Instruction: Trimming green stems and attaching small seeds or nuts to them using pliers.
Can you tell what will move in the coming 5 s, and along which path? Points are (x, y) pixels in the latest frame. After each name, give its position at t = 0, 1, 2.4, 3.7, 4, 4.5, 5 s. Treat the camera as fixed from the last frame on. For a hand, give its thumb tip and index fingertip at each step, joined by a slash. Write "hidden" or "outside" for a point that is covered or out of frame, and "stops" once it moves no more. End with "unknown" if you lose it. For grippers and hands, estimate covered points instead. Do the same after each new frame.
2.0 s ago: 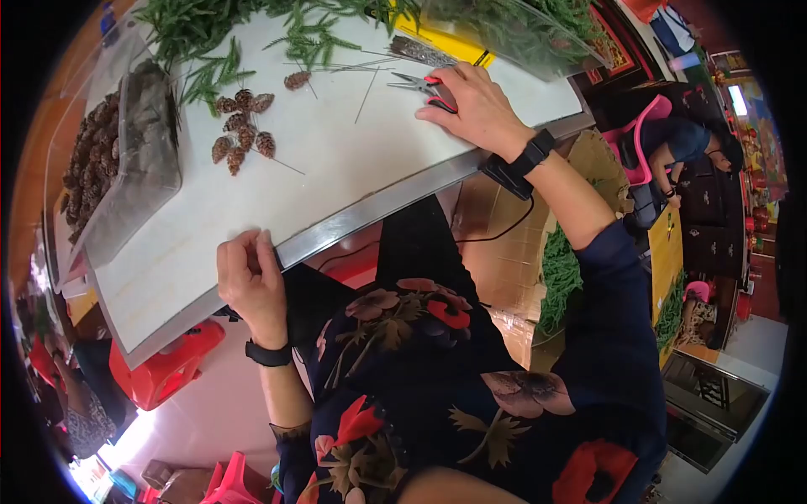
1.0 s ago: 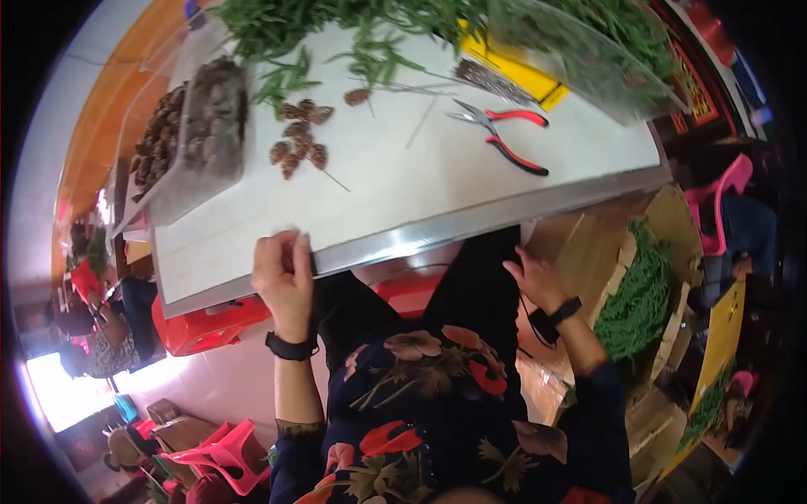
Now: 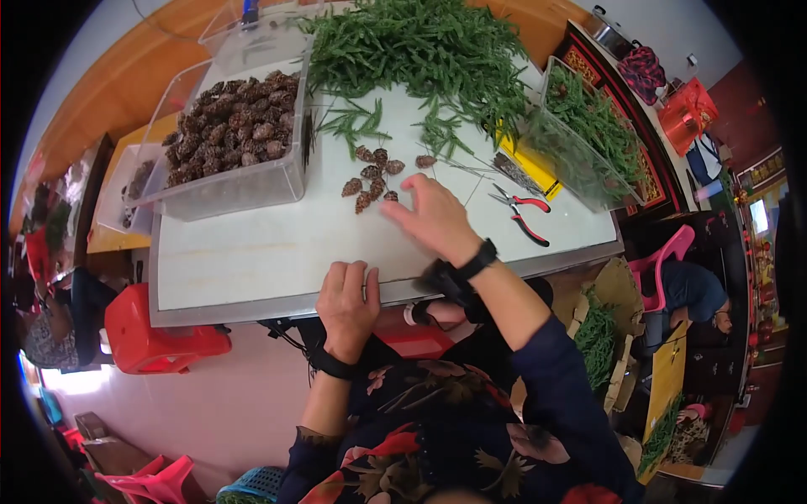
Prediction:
small brown pine cone with wire: (391, 198) (437, 192) (432, 238) (426, 254) (436, 262) (423, 259) (430, 255)
left hand: (369, 271)/(364, 269) (386, 247)/(354, 207) (417, 231)/(417, 220) (414, 241)/(423, 240) (427, 257)/(434, 257) (414, 246)/(414, 243) (414, 246)/(419, 247)
right hand: (389, 203)/(408, 192) (424, 204)/(432, 187) (432, 228)/(427, 231) (428, 222)/(419, 225) (430, 233)/(419, 235) (434, 244)/(430, 238) (438, 245)/(437, 235)

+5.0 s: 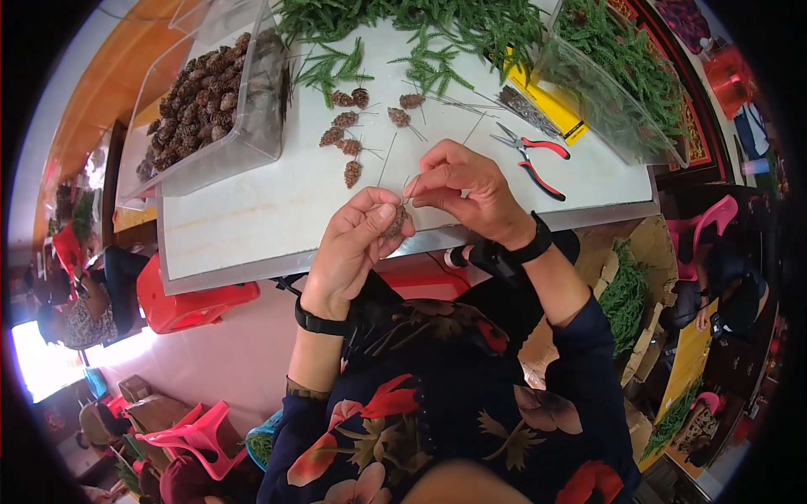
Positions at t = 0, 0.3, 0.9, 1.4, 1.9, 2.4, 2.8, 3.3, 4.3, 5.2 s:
small brown pine cone with wire: (397, 218) (395, 225) (397, 215) (399, 210) (456, 182) (450, 192) (462, 197) (402, 235) (424, 264) (388, 260)
green fir sprig: (430, 66) (430, 66) (430, 66) (430, 66) (430, 66) (429, 56) (380, 87) (367, 149) (381, 175) (377, 191)
left hand: (388, 204)/(397, 203) (389, 209)/(395, 205) (408, 214)/(381, 198) (411, 207)/(385, 185) (441, 125)/(424, 108) (416, 65)/(420, 57) (365, 118)/(368, 94) (370, 188)/(372, 174) (348, 184)/(360, 170) (360, 196)/(365, 180)
right hand: (420, 200)/(414, 190) (417, 210)/(405, 201) (418, 192)/(417, 192) (425, 199)/(411, 197) (468, 167)/(453, 171) (463, 174)/(448, 180) (474, 181)/(461, 183) (420, 211)/(413, 211) (437, 251)/(440, 246) (400, 240)/(389, 238)

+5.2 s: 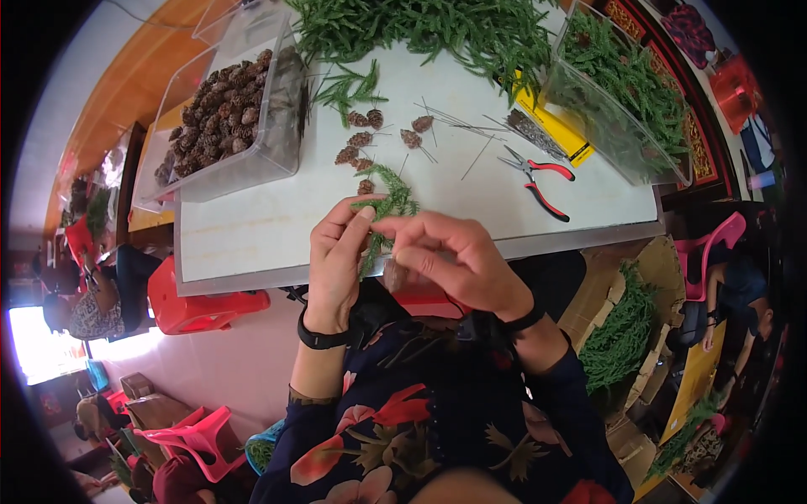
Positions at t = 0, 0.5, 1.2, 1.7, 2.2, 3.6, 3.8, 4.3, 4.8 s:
small brown pine cone with wire: (395, 273) (443, 223) (424, 245) (420, 245) (431, 249) (420, 246) (422, 252) (424, 256) (422, 247)
green fir sprig: (387, 208) (401, 216) (402, 216) (401, 228) (408, 234) (412, 227) (412, 229) (411, 239) (414, 229)
left hand: (372, 212)/(377, 197) (378, 214)/(388, 211) (385, 216)/(393, 211) (387, 223)/(391, 213) (383, 229)/(387, 217) (396, 233)/(399, 220) (393, 233)/(395, 224) (399, 232)/(397, 230) (408, 234)/(404, 232)
right hand: (407, 255)/(397, 253) (461, 205)/(454, 208) (434, 229)/(437, 228) (429, 222)/(432, 220) (441, 230)/(444, 230) (430, 228)/(434, 223) (431, 233)/(435, 230) (431, 238)/(435, 235) (431, 229)/(437, 222)

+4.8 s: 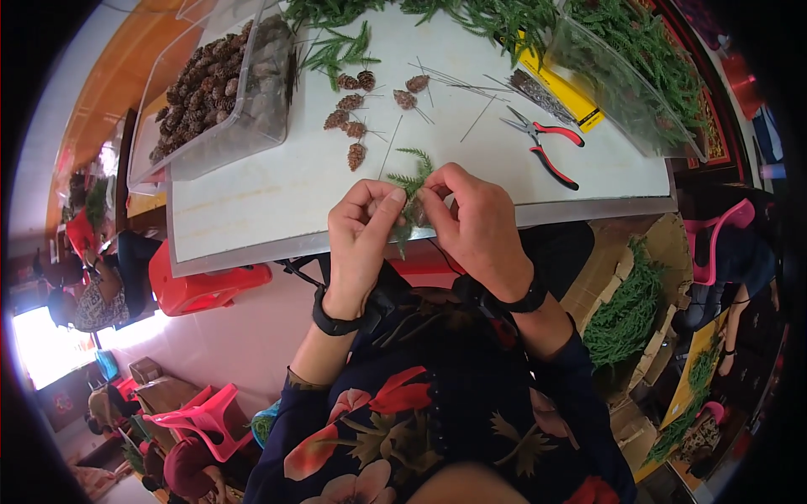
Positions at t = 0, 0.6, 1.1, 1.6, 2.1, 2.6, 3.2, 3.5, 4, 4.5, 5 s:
small brown pine cone with wire: (417, 214) (409, 223) (412, 221) hidden hidden hidden hidden (424, 245) (429, 257) (425, 262) hidden
green fir sprig: (409, 195) (409, 198) (405, 201) (402, 186) (405, 191) (429, 203) (431, 221) (434, 234) (441, 246) (440, 253) (439, 246)
left hand: (403, 201)/(398, 198) (392, 198)/(403, 193) (387, 206)/(395, 195) (410, 216)/(397, 200) (407, 206)/(401, 196) (418, 214)/(421, 202) (423, 215)/(428, 208) (422, 218)/(429, 213) (424, 228)/(436, 229) (430, 239)/(441, 238) (430, 234)/(430, 226)
right hand: (427, 195)/(433, 187) (429, 214)/(428, 196) (428, 208)/(427, 194) (422, 214)/(426, 201) (432, 203)/(432, 188) (447, 216)/(444, 217) (439, 204)/(439, 197) (438, 211)/(439, 209) (450, 224)/(442, 219) (463, 232)/(442, 228) (452, 224)/(452, 221)

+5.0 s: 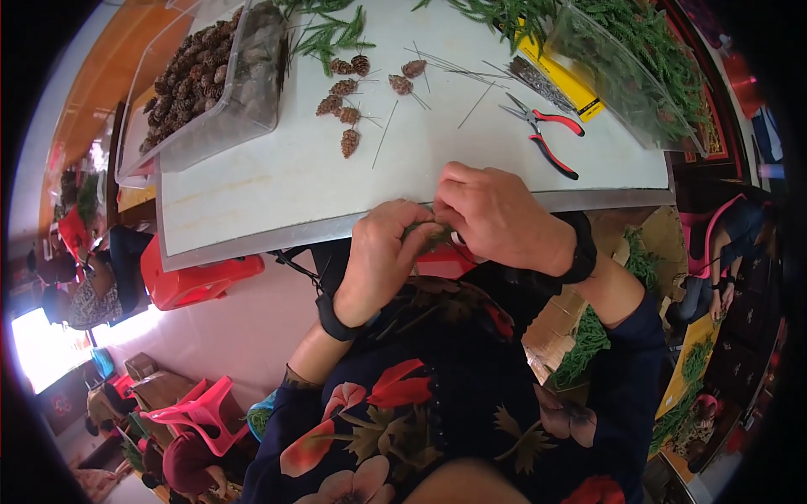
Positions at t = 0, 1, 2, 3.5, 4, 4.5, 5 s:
red and black needle-nose pliers: (541, 130) (538, 123) (429, 197) (443, 224) (442, 220) (435, 219) (428, 233)
small brown pine cone with wire: hidden hidden hidden hidden (379, 265) (360, 275) (369, 281)
green fir sprig: (435, 236) (414, 213) (391, 239) (402, 250) (409, 255) (398, 277) (410, 290)
left hand: (426, 223)/(426, 215) (395, 202)/(395, 191) (387, 232)/(387, 227) (389, 242)/(393, 236) (378, 230)/(392, 228) (364, 241)/(390, 246) (379, 250)/(406, 253)
right hand: (449, 213)/(449, 209) (549, 158)/(548, 121) (462, 218)/(438, 177) (478, 237)/(464, 218) (469, 232)/(453, 199) (456, 236)/(439, 198) (455, 236)/(437, 206)

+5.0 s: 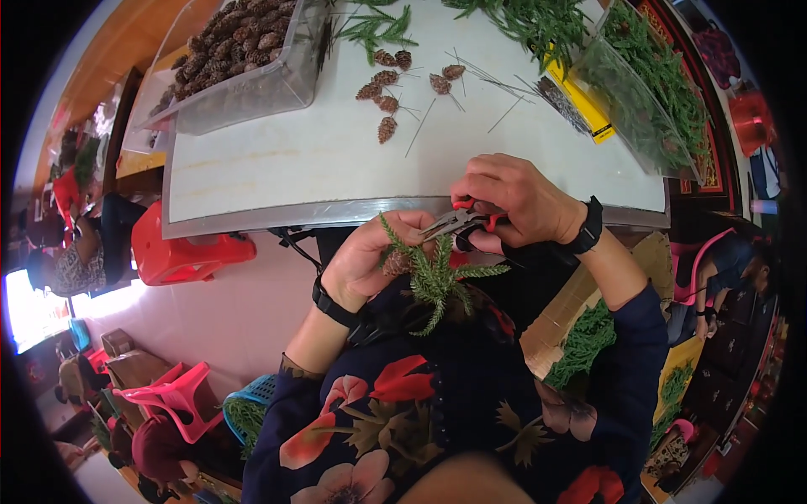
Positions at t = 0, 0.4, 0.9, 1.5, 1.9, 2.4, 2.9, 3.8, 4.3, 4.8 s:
red and black needle-nose pliers: (465, 218) (470, 216) (480, 195) (464, 202) (463, 206) (469, 203) (465, 205) (471, 208) stops
small brown pine cone with wire: (395, 262) (391, 256) (387, 248) (383, 240) (387, 245) (387, 247) (387, 250) (395, 230) (397, 233) hidden
green fir sprig: (435, 275) (423, 233) (410, 206) (419, 240) (422, 255) (416, 216) (420, 256) (416, 222) (430, 232) (425, 221)
left hand: (410, 232)/(433, 239) (408, 222)/(414, 217) (401, 198)/(401, 195) (395, 204)/(407, 202) (399, 211)/(412, 205) (408, 199)/(410, 198) (407, 218)/(418, 213) (407, 195)/(412, 193) (411, 202)/(416, 198) (421, 202)/(422, 199)
right hand: (477, 230)/(468, 199) (483, 233)/(470, 209) (485, 219)/(487, 194) (479, 228)/(460, 189) (473, 221)/(456, 195) (481, 227)/(477, 200) (481, 202)/(468, 181) (478, 223)/(483, 202) (480, 224)/(482, 204) (472, 229)/(476, 211)

